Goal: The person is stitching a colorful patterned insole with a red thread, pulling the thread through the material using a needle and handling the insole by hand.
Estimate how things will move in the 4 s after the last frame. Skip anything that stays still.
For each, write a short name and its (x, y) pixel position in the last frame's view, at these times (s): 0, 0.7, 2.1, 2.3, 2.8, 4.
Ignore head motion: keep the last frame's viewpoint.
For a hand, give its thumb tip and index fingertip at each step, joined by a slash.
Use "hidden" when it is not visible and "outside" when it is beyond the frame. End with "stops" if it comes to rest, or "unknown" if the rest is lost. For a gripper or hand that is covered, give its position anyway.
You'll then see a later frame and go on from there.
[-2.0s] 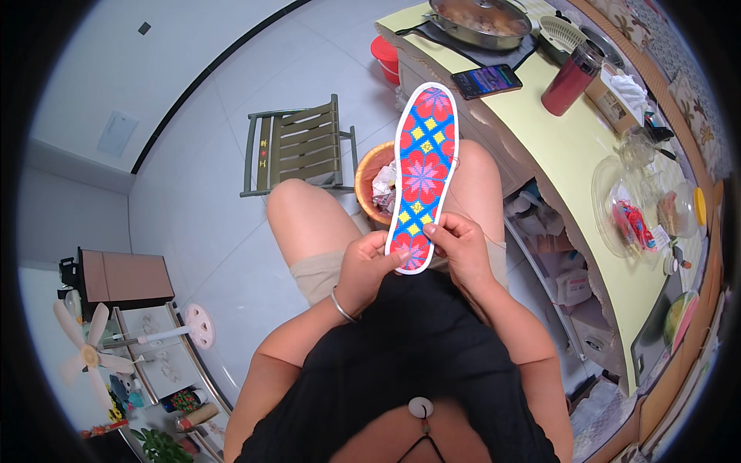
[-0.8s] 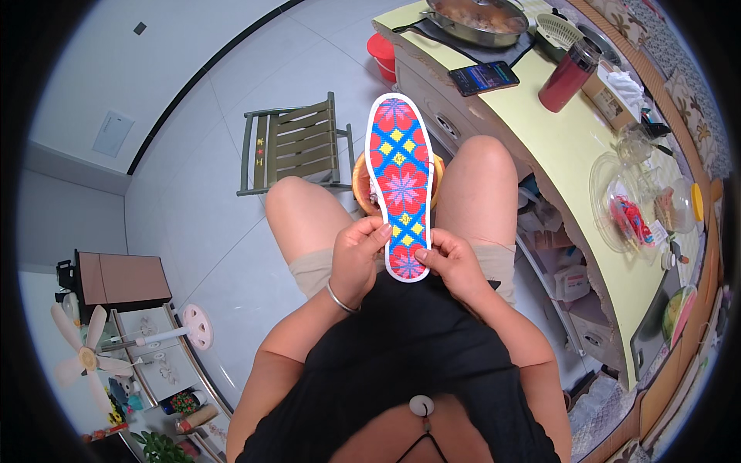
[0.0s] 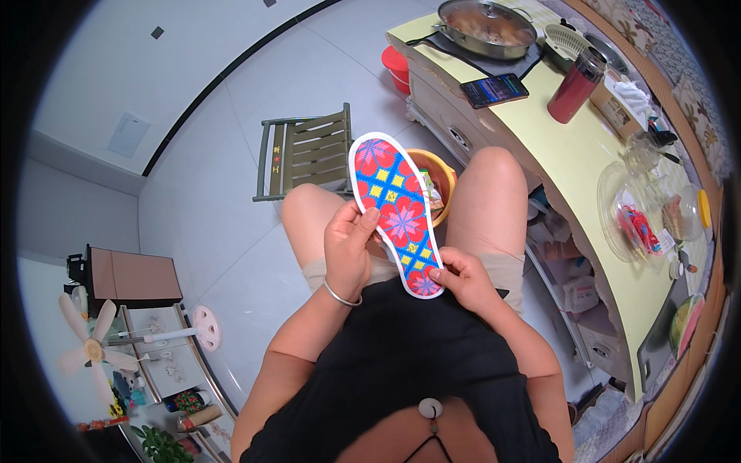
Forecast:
colorful embroidered insole: (398, 214) (394, 212) (706, 147) (675, 183) (640, 212) (640, 212)
left hand: (372, 210)/(379, 207) (356, 203)/(369, 206) (406, 257)/(412, 254) (407, 261)/(412, 259) (423, 246)/(427, 241) (455, 197)/(452, 172)
right hand: (429, 272)/(424, 268) (438, 264)/(435, 265) (687, 187)/(687, 182) (665, 224)/(663, 221) (649, 247)/(663, 243) (485, 217)/(483, 207)

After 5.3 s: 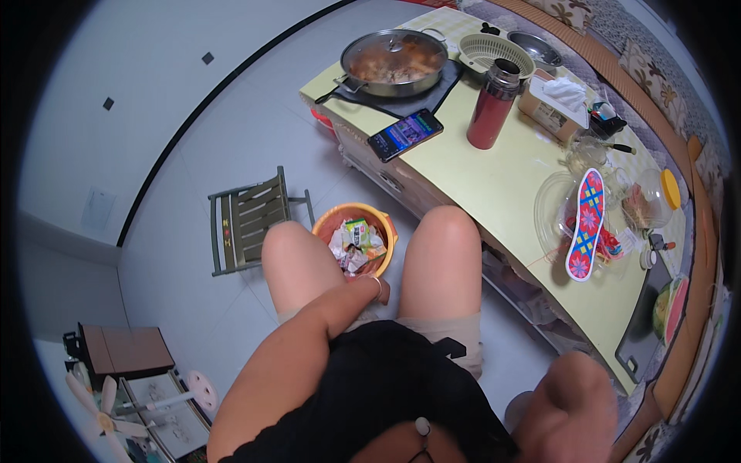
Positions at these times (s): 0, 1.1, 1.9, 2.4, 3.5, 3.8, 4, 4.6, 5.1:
colorful embroidered insole: (587, 222) (587, 222) (415, 238) (330, 302) (320, 312) (323, 312) (325, 312) (327, 312) (311, 310)
needle with red thread: (540, 259) (540, 259) (498, 232) (402, 279) (388, 297) (350, 292) (388, 292) (393, 294) (390, 306)
left hand: (382, 304)/(379, 301) (398, 227)/(400, 231) (392, 231)/(394, 212) (335, 277)/(332, 264) (324, 295)/(328, 281) (327, 297)/(332, 283) (329, 298)/(333, 281) (336, 302)/(336, 288) (323, 306)/(320, 289)
right hand: outside (570, 431)/(561, 421) (441, 307)/(438, 306) (355, 290)/(351, 280) (357, 302)/(357, 302) (363, 290)/(363, 289) (365, 298)/(362, 299) (357, 305)/(360, 306) (348, 304)/(351, 302)

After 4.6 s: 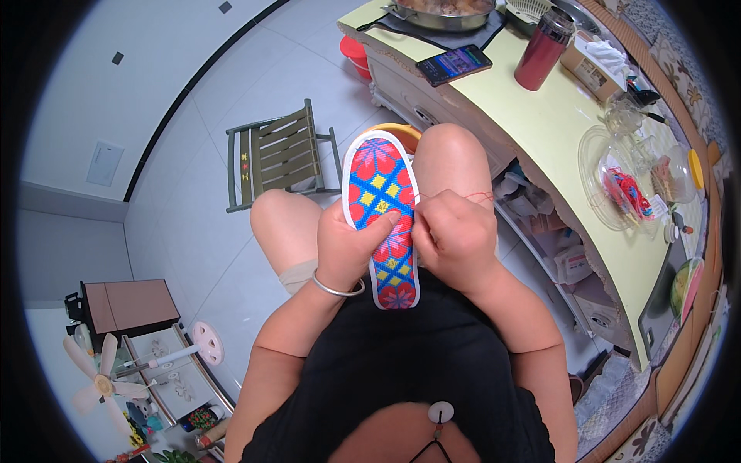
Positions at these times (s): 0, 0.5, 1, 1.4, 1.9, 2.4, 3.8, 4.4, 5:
colorful embroidered insole: (387, 220) (369, 217) (369, 239) (356, 253) (213, 243) (344, 253) (341, 240) (248, 238) (302, 252)
needle with red thread: (475, 196) (480, 208) (414, 240) (423, 206) (474, 182) hidden (378, 238) (446, 180) (423, 223)
left hand: (395, 212)/(393, 197) (382, 212)/(378, 194) (389, 226)/(387, 193) (383, 240)/(384, 203) (257, 197)/(250, 176) (371, 231)/(375, 196) (363, 209)/(356, 188) (267, 191)/(263, 173) (329, 202)/(331, 189)
right hand: (420, 215)/(425, 215) (416, 210)/(421, 205) (412, 200)/(400, 199) (448, 168)/(436, 166) (658, 207)/(658, 210) (390, 230)/(373, 221) (397, 231)/(399, 229) (606, 191)/(600, 183) (478, 180)/(473, 171)

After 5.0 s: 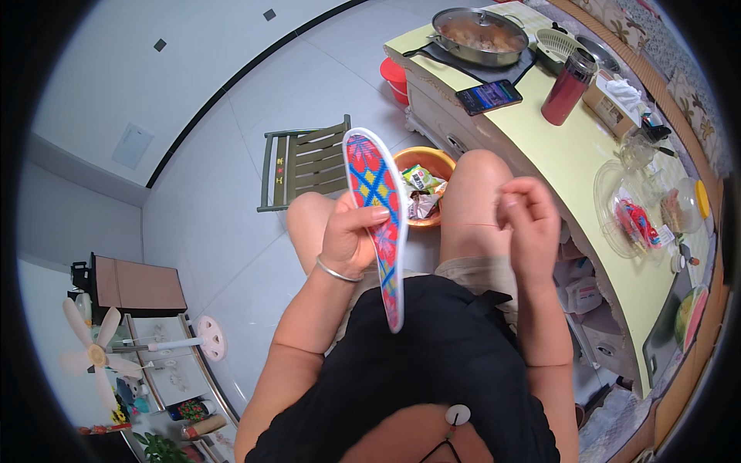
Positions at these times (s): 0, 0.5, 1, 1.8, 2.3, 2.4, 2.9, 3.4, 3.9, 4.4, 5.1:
colorful embroidered insole: (380, 223) (358, 245) (361, 245) (402, 241) (404, 242) (406, 242) (408, 244) (387, 218) (345, 212) (382, 230) (390, 231)
needle with red thread: (465, 225) (361, 235) (363, 234) hidden hidden hidden hidden (416, 236) (517, 202) (463, 217) (464, 220)
left hand: (383, 201)/(384, 191) (383, 196)/(388, 219) (372, 209)/(378, 222) (415, 232)/(411, 202) (418, 231)/(414, 201) (418, 231)/(414, 201) (417, 231)/(418, 210) (394, 210)/(389, 199) (344, 195)/(339, 191) (389, 210)/(388, 199) (399, 214)/(397, 200)
right hand: (510, 196)/(506, 188) (387, 235)/(382, 231) (391, 234)/(387, 229) (436, 226)/(429, 223) (437, 223)/(431, 221) (437, 223)/(432, 222) (434, 223)/(429, 220) (446, 254)/(444, 248) (618, 193)/(610, 187) (502, 214)/(501, 204) (498, 223)/(496, 216)

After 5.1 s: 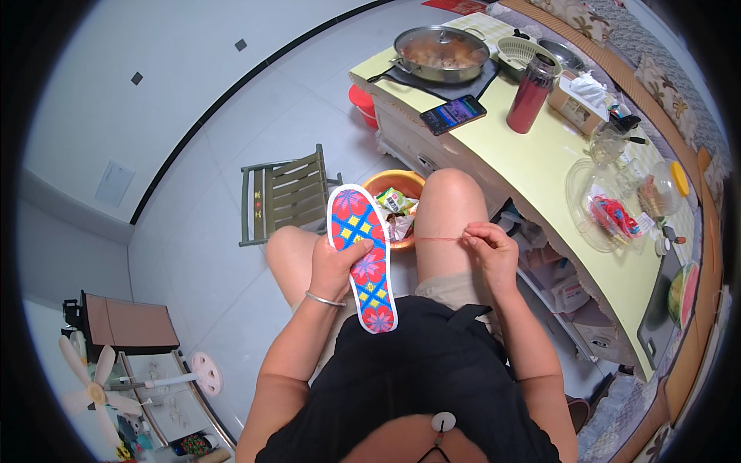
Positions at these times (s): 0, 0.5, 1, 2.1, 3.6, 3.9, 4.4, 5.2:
colorful embroidered insole: (365, 257) (366, 257) (347, 257) (349, 269) (324, 256) (333, 251) (345, 257) (310, 238)
needle with red thread: (438, 238) (440, 245) (404, 269) (361, 275) (409, 238) (441, 228) (443, 235) (495, 224)
left hand: (371, 241)/(369, 227) (372, 243)/(370, 227) (338, 248)/(349, 252) (337, 253)/(345, 258) (308, 240)/(323, 245) (333, 233)/(329, 224) (347, 240)/(348, 234) (309, 224)/(306, 224)
right hand: (472, 237)/(469, 231) (468, 246)/(465, 240) (441, 253)/(435, 252) (381, 251)/(372, 238) (464, 208)/(459, 201) (501, 211)/(500, 204) (505, 226)/(522, 189) (654, 235)/(657, 225)

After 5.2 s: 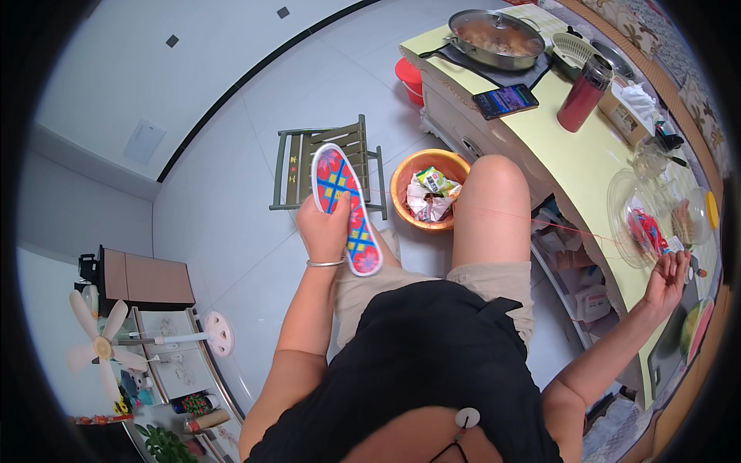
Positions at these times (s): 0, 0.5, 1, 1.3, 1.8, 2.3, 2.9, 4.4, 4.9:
colorful embroidered insole: (346, 210) (406, 234) (409, 235) (412, 233) (417, 229) (420, 243) (307, 211) (374, 255) (412, 246)
needle with red thread: (533, 219) (449, 220) (442, 220) (442, 228) (443, 240) (444, 252) (497, 216) (383, 257) hidden
left hand: (347, 195)/(344, 195) (416, 216)/(416, 205) (420, 223)/(416, 206) (425, 228)/(421, 213) (429, 227)/(424, 208) (430, 249)/(428, 223) (302, 208)/(305, 200) (379, 230)/(391, 237) (416, 231)/(422, 206)
right hand: (682, 259)/(686, 249) (467, 227)/(468, 221) (452, 229)/(453, 222) (448, 235)/(450, 228) (448, 231)/(452, 229) (451, 226)/(441, 223) (659, 223)/(659, 225) (398, 253)/(397, 249) (442, 230)/(437, 229)

